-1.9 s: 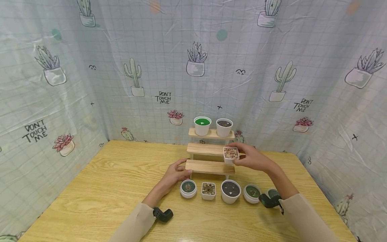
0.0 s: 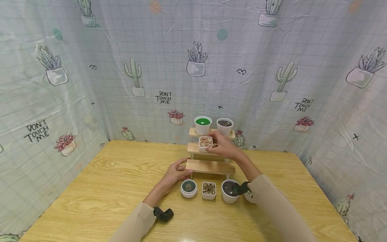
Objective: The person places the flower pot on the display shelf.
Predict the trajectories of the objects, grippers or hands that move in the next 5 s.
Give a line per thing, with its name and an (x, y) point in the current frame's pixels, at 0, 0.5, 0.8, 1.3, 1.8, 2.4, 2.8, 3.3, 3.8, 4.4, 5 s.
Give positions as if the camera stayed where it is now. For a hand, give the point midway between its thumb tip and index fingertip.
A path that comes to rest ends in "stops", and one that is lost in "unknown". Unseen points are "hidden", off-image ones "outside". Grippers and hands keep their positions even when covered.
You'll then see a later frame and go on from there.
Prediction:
square white pot with tan pebbles: (206, 144) (199, 145) (198, 145) stops
right hand: (205, 143) (199, 144) (198, 144) (197, 142) (197, 142) (198, 142) (199, 142) (199, 141) (200, 142) (212, 144) (236, 155)

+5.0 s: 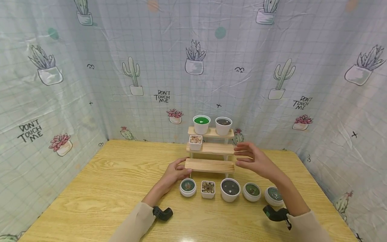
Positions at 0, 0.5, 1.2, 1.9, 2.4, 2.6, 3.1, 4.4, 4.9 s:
round white pot with blue-green filling: (274, 196) (274, 196) (274, 196) (274, 196) (274, 197) (275, 196) (274, 196) (271, 181) (265, 174)
right hand: (235, 154) (252, 164) (266, 183) (273, 192) (273, 195) (273, 196) (273, 195) (269, 179) (262, 173)

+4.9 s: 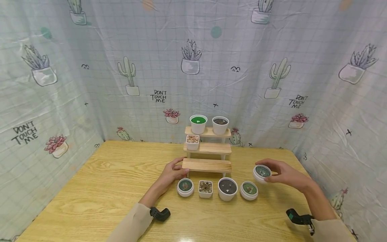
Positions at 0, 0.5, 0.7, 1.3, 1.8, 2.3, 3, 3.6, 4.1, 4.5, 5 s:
round white pot with blue-green filling: (262, 173) (250, 165) (245, 161) (235, 154) (232, 150) (226, 147) (215, 144) (210, 143) stops
right hand: (259, 172) (246, 162) (242, 159) (232, 153) (229, 149) (224, 145) (213, 143) (207, 143) stops

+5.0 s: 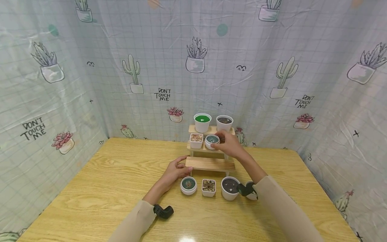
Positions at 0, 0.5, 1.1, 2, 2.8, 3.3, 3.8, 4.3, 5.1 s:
right hand: (212, 141) (213, 140) (221, 141) (243, 163) (248, 177) (249, 184) (249, 188) stops

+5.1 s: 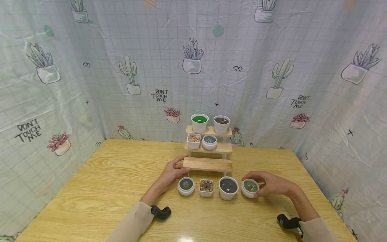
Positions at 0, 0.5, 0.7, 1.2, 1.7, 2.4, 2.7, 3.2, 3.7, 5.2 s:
round white pot with green filling: (250, 188) (250, 183) (250, 182) (250, 178) (246, 171) (241, 156) (238, 152) (233, 147) (228, 144) (226, 142)
right hand: (247, 188) (247, 184) (247, 182) (246, 178) (243, 171) (239, 155) (236, 151) (231, 146) (226, 143) (225, 142)

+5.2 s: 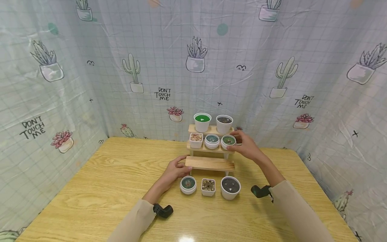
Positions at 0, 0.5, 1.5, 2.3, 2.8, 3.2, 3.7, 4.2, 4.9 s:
right hand: (227, 141) (228, 141) (229, 141) (239, 146) (236, 159) (235, 171) (233, 177) (231, 181) (228, 185)

